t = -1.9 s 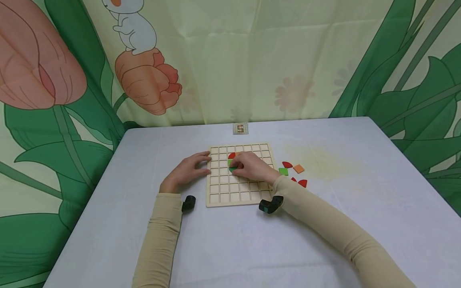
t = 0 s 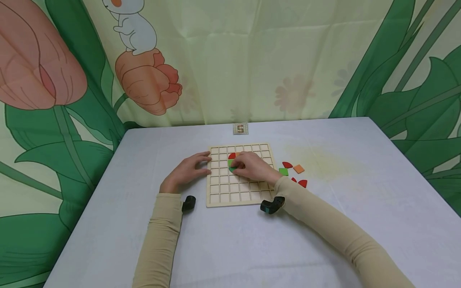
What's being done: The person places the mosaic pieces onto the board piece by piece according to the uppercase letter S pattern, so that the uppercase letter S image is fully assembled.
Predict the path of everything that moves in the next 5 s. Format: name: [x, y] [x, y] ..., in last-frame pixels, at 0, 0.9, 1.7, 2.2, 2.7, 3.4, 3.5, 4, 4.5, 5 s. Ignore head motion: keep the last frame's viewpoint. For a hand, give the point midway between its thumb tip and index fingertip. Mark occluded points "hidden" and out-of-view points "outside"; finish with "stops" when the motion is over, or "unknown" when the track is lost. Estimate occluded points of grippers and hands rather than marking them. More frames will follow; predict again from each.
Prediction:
orange square tile: [299, 169] [299, 169] [298, 168] [299, 169] [298, 169] [299, 169] [299, 168] [288, 162] [260, 164] [248, 169]
right hand: [235, 171] [295, 156] [301, 168] [300, 170] [299, 169] [300, 169] [300, 168] [288, 163] [261, 166] [249, 170]

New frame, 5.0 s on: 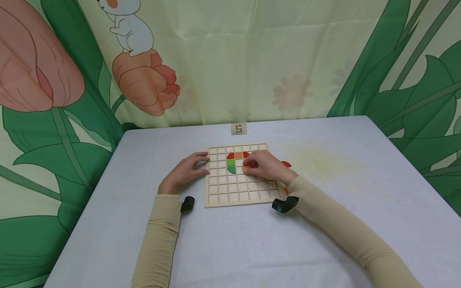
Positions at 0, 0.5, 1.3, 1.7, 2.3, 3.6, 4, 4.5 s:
right hand: [246, 170] [242, 171] [242, 170] [243, 169] [256, 163] [287, 163] [294, 163] [299, 165]

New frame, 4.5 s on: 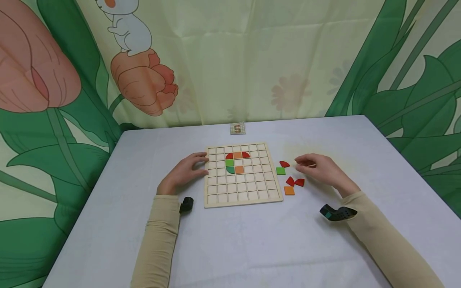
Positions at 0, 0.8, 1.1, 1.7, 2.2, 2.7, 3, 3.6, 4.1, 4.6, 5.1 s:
red quarter-circle tile: [284, 164] [284, 165] [285, 165] [285, 163] [285, 163] [284, 162] [275, 160] [255, 166] [251, 168] stops
right hand: [299, 165] [287, 164] [287, 166] [288, 164] [288, 165] [285, 162] [276, 161] [256, 167] [251, 169] stops

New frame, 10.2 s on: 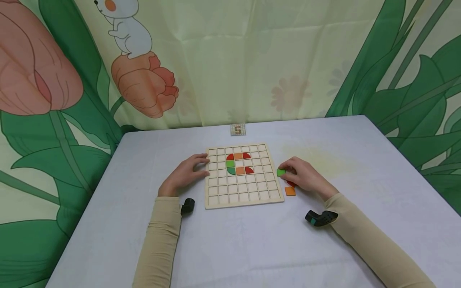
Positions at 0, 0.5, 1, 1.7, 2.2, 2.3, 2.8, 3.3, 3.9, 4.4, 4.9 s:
green square tile: [281, 172] [282, 168] [278, 167] [258, 177] [253, 177] stops
right hand: [284, 174] [285, 168] [278, 167] [259, 179] [254, 179] [254, 179] [253, 178] [254, 179] [255, 177] [289, 171] [304, 182]

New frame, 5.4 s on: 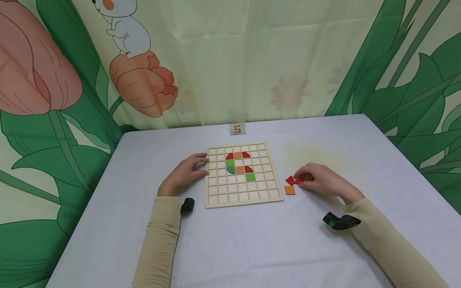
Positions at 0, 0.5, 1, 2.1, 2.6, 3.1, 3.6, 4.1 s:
red quarter-circle tile: [299, 181] [300, 179] [303, 178] [300, 174] [272, 183] [254, 184] stops
right hand: [301, 183] [301, 181] [304, 181] [300, 178] [273, 186] [254, 188] stops

